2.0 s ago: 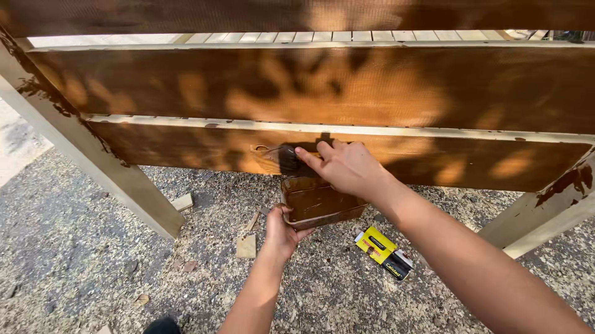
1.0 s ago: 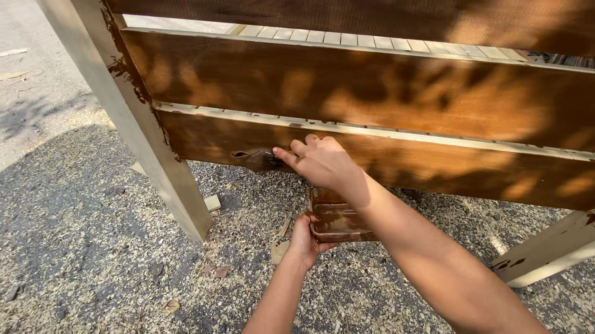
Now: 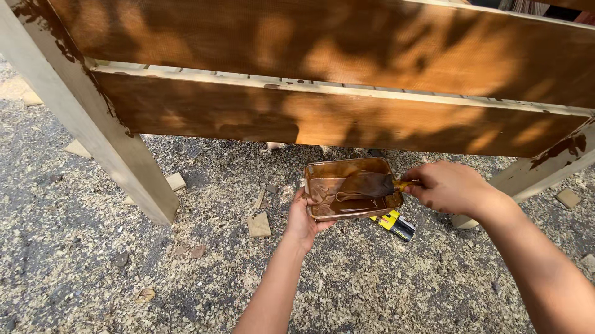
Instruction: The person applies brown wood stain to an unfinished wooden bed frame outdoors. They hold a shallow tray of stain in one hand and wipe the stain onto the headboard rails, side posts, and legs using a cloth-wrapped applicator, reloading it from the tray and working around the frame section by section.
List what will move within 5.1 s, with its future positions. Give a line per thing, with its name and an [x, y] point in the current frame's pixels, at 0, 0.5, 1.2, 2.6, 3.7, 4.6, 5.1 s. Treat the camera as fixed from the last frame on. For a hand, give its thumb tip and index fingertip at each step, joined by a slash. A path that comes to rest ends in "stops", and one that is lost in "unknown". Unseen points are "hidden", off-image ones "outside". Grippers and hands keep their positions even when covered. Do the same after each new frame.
clear plastic stain tray: [351, 188] [349, 187] [363, 190] [372, 196] [384, 204] [404, 219] [436, 229]
cloth-wrapped brush with yellow handle: [386, 185] [406, 184] [425, 132] [451, 119] [585, 141] [568, 141] [594, 136]
left hand: [310, 199]/[310, 185] [313, 200]/[315, 184] [324, 201]/[329, 187] [332, 205]/[340, 196] [345, 211]/[347, 199] [365, 219]/[365, 204] [392, 222]/[394, 213]
right hand: [408, 191]/[402, 183] [436, 200]/[427, 182] [448, 152]/[449, 137] [470, 138]/[469, 142] [588, 157]/[587, 162] [574, 153]/[578, 161] outside

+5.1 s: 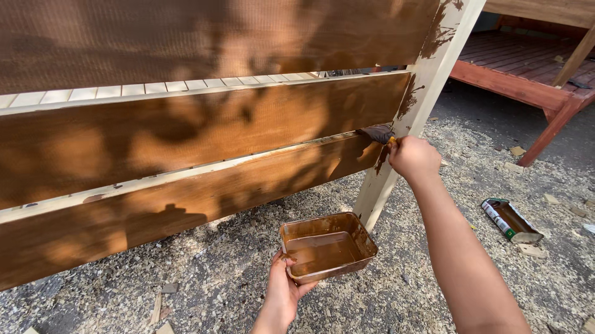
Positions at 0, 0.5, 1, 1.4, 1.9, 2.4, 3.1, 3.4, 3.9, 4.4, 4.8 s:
clear plastic stain tray: [327, 246] [351, 218] [337, 218] [324, 216] [281, 235] [293, 229] [294, 230] [285, 227] [264, 233] [239, 238] [224, 243]
cloth-wrapped brush with yellow handle: [387, 137] [396, 139] [372, 146] [360, 148] [267, 176] [372, 147] [344, 141] [333, 139] [298, 145] [207, 160] [221, 150]
left hand: [290, 258]/[292, 248] [314, 224]/[321, 217] [304, 223]/[310, 218] [293, 223]/[297, 217] [264, 235]/[269, 227] [258, 242]/[260, 231] [259, 243]/[257, 232] [249, 242]/[246, 231] [229, 254]/[223, 243] [200, 265]/[198, 252] [180, 268]/[191, 258]
right hand: [392, 146]/[396, 149] [399, 149]/[407, 156] [375, 156]/[380, 162] [372, 156]/[373, 156] [281, 191]/[285, 185] [376, 156]/[383, 162] [358, 149]/[360, 154] [344, 148]/[350, 153] [306, 149]/[320, 155] [221, 163]/[237, 165] [238, 149]/[241, 150]

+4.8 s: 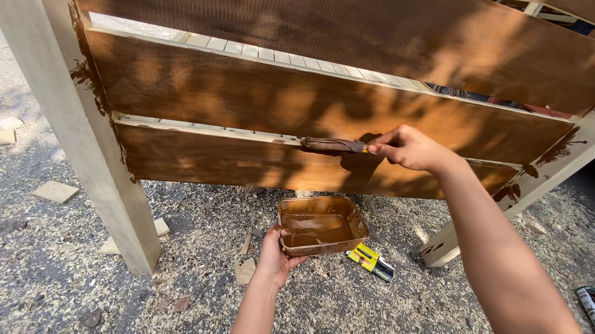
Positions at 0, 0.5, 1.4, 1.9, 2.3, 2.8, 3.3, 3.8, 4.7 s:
clear plastic stain tray: [322, 225] [321, 223] [286, 213] [263, 205] [263, 206] [258, 207] [246, 208] [225, 195] [246, 207]
cloth-wrapped brush with yellow handle: [355, 147] [413, 154] [298, 132] [296, 129] [260, 129] [252, 124] [260, 122] [203, 121] [309, 130]
left hand: [283, 231]/[290, 226] [280, 228]/[292, 228] [244, 220]/[259, 218] [222, 215]/[235, 212] [222, 217]/[237, 213] [215, 218]/[228, 215] [194, 213]/[213, 209] [169, 203]/[186, 198] [190, 208]/[209, 204]
right hand: [373, 151]/[371, 152] [432, 159]/[430, 159] [311, 131]/[320, 133] [310, 129]/[318, 131] [284, 145]/[285, 131] [278, 131]/[270, 120] [290, 122]/[281, 114] [237, 121]/[226, 118] [332, 138]/[331, 125]

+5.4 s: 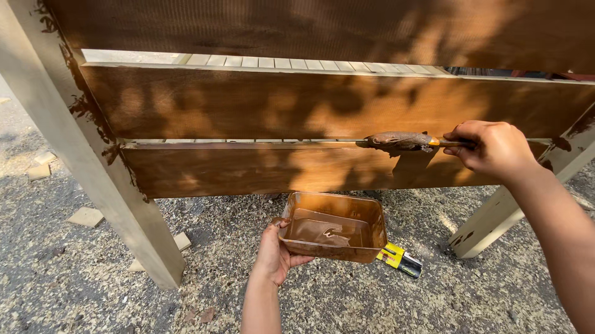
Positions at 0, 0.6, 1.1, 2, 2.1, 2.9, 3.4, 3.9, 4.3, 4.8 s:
clear plastic stain tray: [333, 227] [368, 233] [413, 233] [456, 256] [460, 256] [481, 247] [478, 245] [458, 242] [452, 240] [437, 241]
cloth-wrapped brush with yellow handle: [424, 142] [357, 142] [471, 145] [557, 163] [534, 167] [564, 188] [550, 168] [522, 155] [516, 155] [550, 159]
left hand: [281, 219]/[299, 219] [314, 227]/[329, 226] [360, 224]/[374, 222] [404, 236]/[419, 239] [406, 237]/[417, 240] [433, 236]/[441, 238] [430, 235]/[435, 235] [412, 233]/[421, 233] [406, 234]/[417, 231] [390, 236]/[401, 236]
right hand: [448, 153]/[452, 138] [392, 147]/[387, 135] [506, 154]/[506, 141] [592, 177]/outside [575, 180]/[572, 173] [574, 206]/[582, 205] [557, 178]/[560, 190] [541, 166]/[541, 167] [527, 171]/[532, 175] [553, 169]/[559, 182]

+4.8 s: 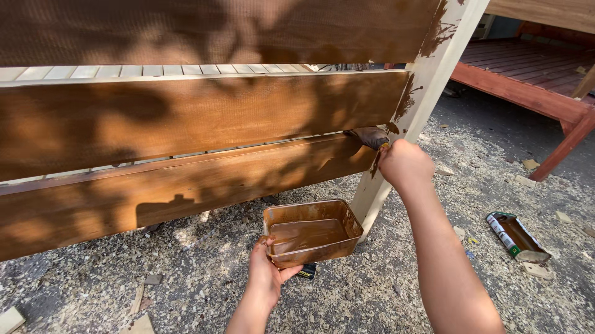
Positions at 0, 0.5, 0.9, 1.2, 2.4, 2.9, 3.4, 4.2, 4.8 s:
clear plastic stain tray: [311, 233] [268, 231] [228, 243] [210, 253] [192, 231] [122, 244] [80, 244] [237, 243] [264, 246]
cloth-wrapped brush with yellow handle: [378, 141] [284, 143] [196, 152] [148, 163] [153, 163] [89, 165] outside [247, 243] [286, 251]
left hand: [266, 240]/[280, 236] [221, 245]/[244, 235] [190, 258]/[214, 245] [174, 265]/[199, 252] [131, 258]/[156, 245] [45, 278]/[83, 259] outside/[40, 263] [174, 251]/[204, 243] [214, 261]/[216, 251]
right hand: [380, 149]/[389, 159] [304, 156]/[305, 157] [203, 176]/[203, 170] [170, 193]/[171, 189] [171, 173]/[187, 174] [103, 180]/[130, 184] outside [262, 262]/[271, 230] [293, 264]/[303, 245]

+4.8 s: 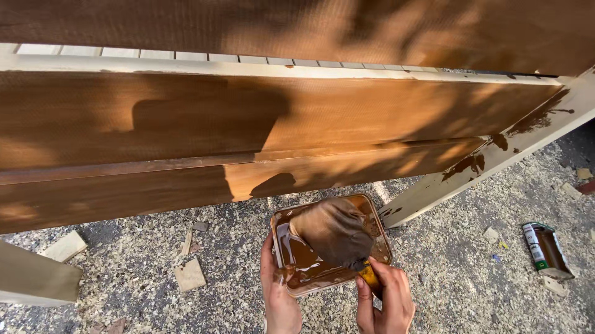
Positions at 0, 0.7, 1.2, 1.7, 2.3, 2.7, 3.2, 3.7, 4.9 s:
clear plastic stain tray: [330, 244] [351, 280] outside outside outside hidden hidden hidden outside
cloth-wrapped brush with yellow handle: [355, 258] [427, 309] hidden hidden hidden hidden hidden hidden outside
left hand: [284, 255]/[275, 231] [318, 307]/[279, 272] outside/[435, 244] outside/[573, 205] outside unknown
right hand: [361, 274]/[375, 258] [436, 329]/[442, 298] unknown

